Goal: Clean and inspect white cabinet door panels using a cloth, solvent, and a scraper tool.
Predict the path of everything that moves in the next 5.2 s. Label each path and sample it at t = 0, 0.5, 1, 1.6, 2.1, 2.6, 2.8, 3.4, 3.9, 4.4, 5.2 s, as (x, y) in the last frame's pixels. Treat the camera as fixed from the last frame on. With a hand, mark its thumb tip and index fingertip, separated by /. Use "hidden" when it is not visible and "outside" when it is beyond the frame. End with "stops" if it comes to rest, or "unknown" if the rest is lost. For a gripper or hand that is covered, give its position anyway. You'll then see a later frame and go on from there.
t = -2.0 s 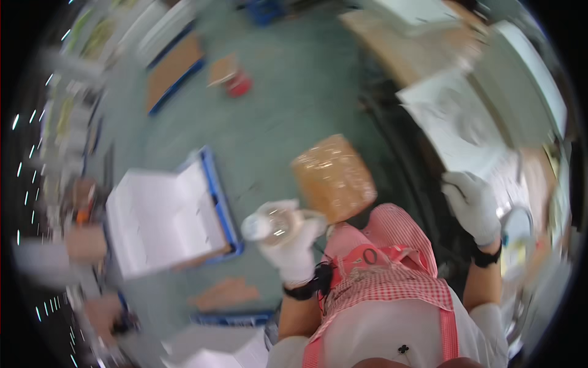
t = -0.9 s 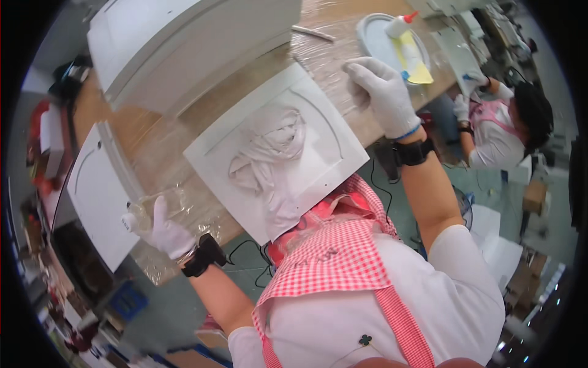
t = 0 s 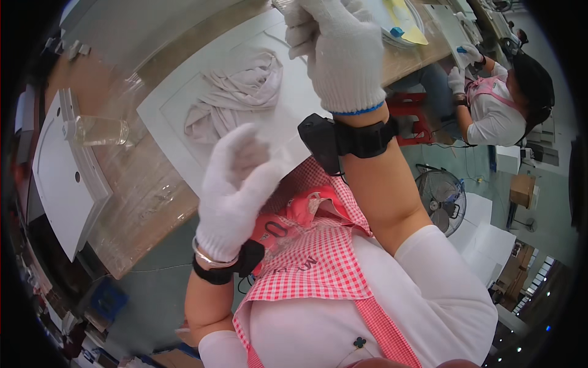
off-white cloth rag: (234, 97) (234, 97) (234, 97) (234, 97) (299, 139) (371, 114) (429, 84) (315, 74) (302, 51) (292, 46) hidden
white cabinet door panel: (241, 106) (241, 106) (241, 106) (241, 106) (242, 119) (251, 116) (243, 123) (246, 117) (227, 105) stops
left hand: (272, 167)/(253, 132) (374, 226)/(363, 209) (395, 220)/(381, 207) (196, 248)/(189, 242) (214, 204)/(221, 197) (211, 206)/(214, 199) (198, 216)/(200, 210) (253, 199)/(256, 174) (257, 195)/(262, 174) (261, 188)/(262, 165) (263, 171)/(258, 146)
right hand: outside (441, 109)/(420, 91) (460, 150)/(468, 135) (314, 97)/(314, 79) (312, 133)/(310, 126) (382, 100)/(381, 88) (429, 92)/(432, 79) (315, 69)/(312, 64) (304, 43)/(301, 38) (293, 40)/(292, 39) (377, 122)/(382, 122)

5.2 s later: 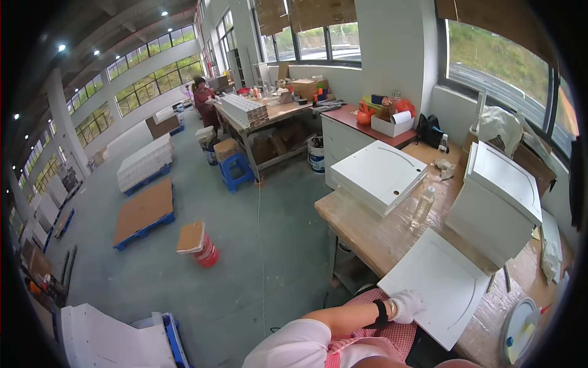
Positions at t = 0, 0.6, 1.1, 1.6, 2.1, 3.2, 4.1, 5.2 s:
clear plastic solvent bottle with white cap: (424, 205) (424, 205) (424, 205) (424, 205) (424, 205) (424, 205) (429, 252) (433, 365)
left hand: (409, 316)/(421, 310) (417, 328)/(430, 322) (453, 334)/(464, 325) outside/(466, 364) outside (420, 295)/(427, 287) (421, 268)/(430, 257) (443, 355)/(439, 366)
right hand: outside outside outside/(496, 365) unknown

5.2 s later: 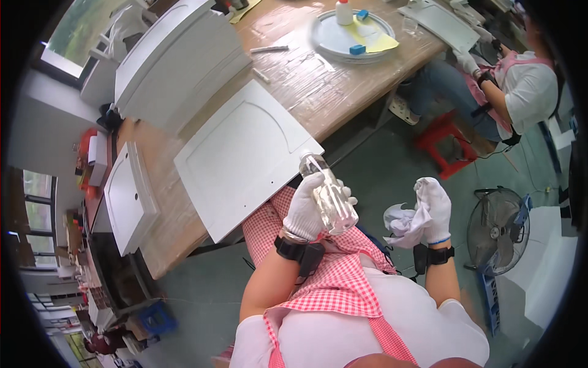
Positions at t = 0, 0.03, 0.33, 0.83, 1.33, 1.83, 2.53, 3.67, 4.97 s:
clear plastic solvent bottle with white cap: (327, 191) (323, 192) (312, 189) (177, 191) (146, 194) stops
off-white cloth rag: (411, 219) (409, 219) (404, 205) (384, 183) (354, 144) (301, 151) (296, 151) (317, 133) (287, 125)
left hand: (316, 175)/(334, 179) (315, 175)/(333, 178) (312, 176)/(326, 175) (211, 178)/(196, 165) (167, 183)/(152, 187) (260, 210)/(254, 194) (258, 209)/(259, 191) stops
right hand: (429, 181)/(419, 180) (430, 180)/(419, 180) (428, 164)/(408, 168) (383, 142)/(379, 139) (340, 130)/(335, 126) (305, 146)/(296, 138) (296, 159)/(295, 146) (303, 153)/(297, 132) (283, 120)/(281, 115)

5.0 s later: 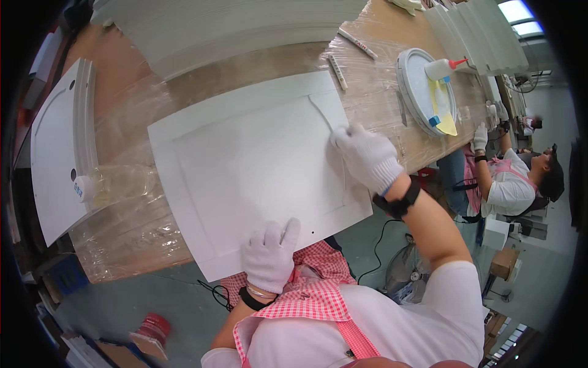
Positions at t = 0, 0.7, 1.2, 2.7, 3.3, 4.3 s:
off-white cloth rag: (345, 156) (335, 124) (345, 139) (210, 123) (328, 218) (378, 197)
white cabinet door panel: (257, 170) (257, 170) (257, 170) (257, 170) (280, 160) (282, 152)
left hand: (281, 243)/(293, 224) (279, 241)/(289, 221) (282, 241)/(293, 222) (253, 250)/(253, 240) (261, 242)/(242, 226) (252, 240)/(232, 225)
right hand: (346, 148)/(343, 139) (331, 114)/(333, 109) (342, 126)/(341, 119) (205, 118)/(206, 115) (327, 226)/(327, 209) (384, 191)/(387, 182)

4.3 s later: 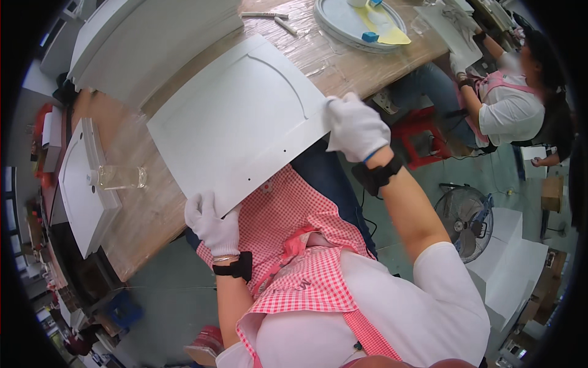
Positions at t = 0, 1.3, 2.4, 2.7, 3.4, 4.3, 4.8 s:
off-white cloth rag: (334, 127) (329, 156) (227, 204) (217, 183) (220, 184) (213, 155) (227, 160)
white cabinet door panel: (239, 124) (240, 127) (225, 129) (227, 124) (225, 124) (229, 118) (246, 117)
left hand: (236, 207)/(211, 194) (213, 207)/(203, 206) (214, 210)/(228, 201) (225, 206)/(237, 201) (232, 212)/(245, 208) (230, 217)/(241, 214) (225, 216)/(227, 210)
right hand: (338, 118)/(336, 109) (331, 140)/(329, 133) (236, 207)/(228, 198) (212, 175)/(205, 164) (212, 174)/(212, 163) (179, 154)/(173, 147) (183, 175)/(185, 174)

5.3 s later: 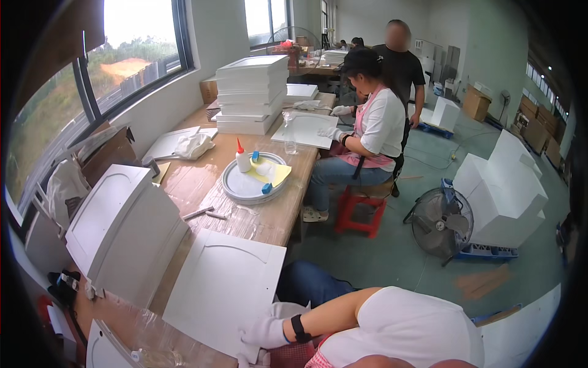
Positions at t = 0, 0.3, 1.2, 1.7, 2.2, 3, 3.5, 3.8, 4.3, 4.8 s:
off-white cloth rag: (280, 317) (275, 304) (295, 304) (242, 270) (296, 275) (248, 230) (246, 219) stops
white cabinet door panel: (227, 290) (223, 294) (230, 309) (235, 315) (231, 315) (231, 321) (229, 316) (228, 310) (228, 317) (231, 335)
left hand: (259, 358)/(253, 348) (236, 358)/(245, 353) outside outside outside outside (246, 365)/outside (245, 361)/(242, 367) outside outside
right hand: (249, 335)/(249, 332) (269, 299)/(265, 290) (285, 283)/(283, 277) (231, 267)/(229, 265) (288, 278)/(280, 275) (268, 225)/(263, 215) (276, 216)/(273, 212) (274, 210)/(271, 205) (289, 199)/(284, 196) (269, 198)/(267, 187)

